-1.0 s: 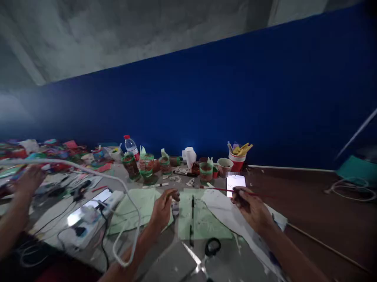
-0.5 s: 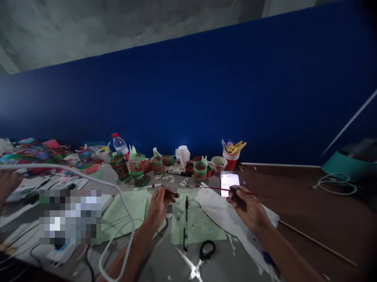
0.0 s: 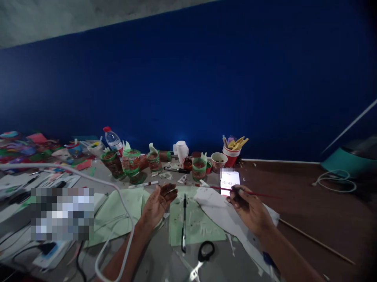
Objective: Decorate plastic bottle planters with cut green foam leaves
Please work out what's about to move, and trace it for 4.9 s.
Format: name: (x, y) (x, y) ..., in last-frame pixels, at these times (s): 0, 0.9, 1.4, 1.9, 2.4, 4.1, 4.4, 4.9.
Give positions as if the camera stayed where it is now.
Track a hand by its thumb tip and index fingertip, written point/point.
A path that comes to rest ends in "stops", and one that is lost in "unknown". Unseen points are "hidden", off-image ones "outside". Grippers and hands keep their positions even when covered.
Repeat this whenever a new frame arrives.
red paintbrush: (231, 190) (248, 188) (253, 180) (247, 156) (208, 142) hidden (208, 147) (208, 147)
left hand: (159, 185)/(169, 186) (168, 192)/(168, 184) (164, 191)/(168, 188) (165, 191)/(169, 189) (165, 192)/(170, 190) (165, 191)/(170, 190) (165, 191)/(169, 189) (161, 188)/(163, 184)
right hand: (239, 191)/(235, 188) (244, 187)/(240, 184) (240, 178)/(236, 175) (224, 155)/(222, 154) (200, 142)/(199, 147) unknown

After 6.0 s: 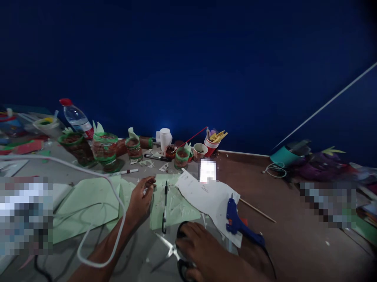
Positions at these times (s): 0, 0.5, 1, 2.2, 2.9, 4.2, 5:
black-handled scissors: (175, 251) (176, 248) hidden (182, 206) stops
green and brown bottle planter: (182, 157) (182, 157) (182, 157) (182, 157) (182, 157) (172, 193) (166, 189)
left hand: (153, 186)/(154, 179) (154, 188)/(157, 180) (160, 197)/(167, 188) (157, 191)/(162, 184) (157, 191)/(161, 184) (156, 191)/(162, 182) (165, 198)/(167, 186)
right hand: (187, 279)/(177, 246) (189, 257)/(179, 245) unknown

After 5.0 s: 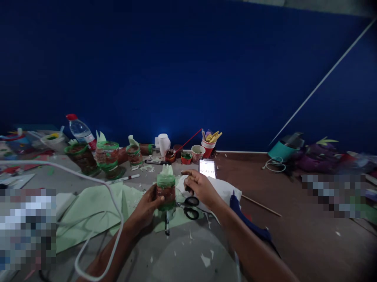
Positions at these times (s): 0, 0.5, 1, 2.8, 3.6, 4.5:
green and brown bottle planter: (166, 190) (161, 188) (160, 186) (173, 219) (157, 192) (172, 194)
left hand: (164, 196)/(167, 187) (162, 192)/(165, 184) (160, 189)/(162, 182) (172, 251)/(155, 200) (153, 203)/(150, 182) (171, 203)/(169, 183)
right hand: (184, 180)/(182, 174) (190, 195)/(186, 189) (187, 200)/(182, 193) (135, 203)/(131, 202) unknown

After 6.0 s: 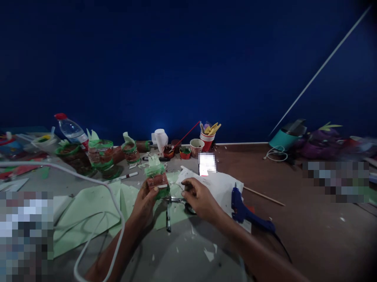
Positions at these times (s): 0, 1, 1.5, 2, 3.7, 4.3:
blue hot glue gun: (243, 211) (243, 211) (243, 211) (243, 211) (242, 211) (272, 194)
right hand: (184, 193)/(181, 186) (185, 197)/(182, 197) (194, 201)/(188, 200) (185, 198)/(180, 195) (256, 223)/(250, 205) (275, 208)/(268, 192)

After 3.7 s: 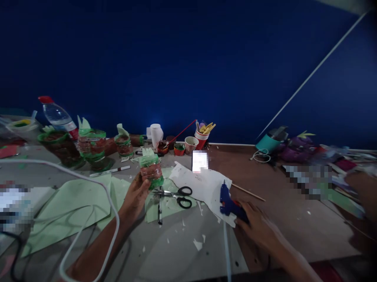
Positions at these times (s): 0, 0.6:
blue hot glue gun: (230, 206) (259, 190)
right hand: (242, 217)/(237, 201) (260, 202)/(255, 189)

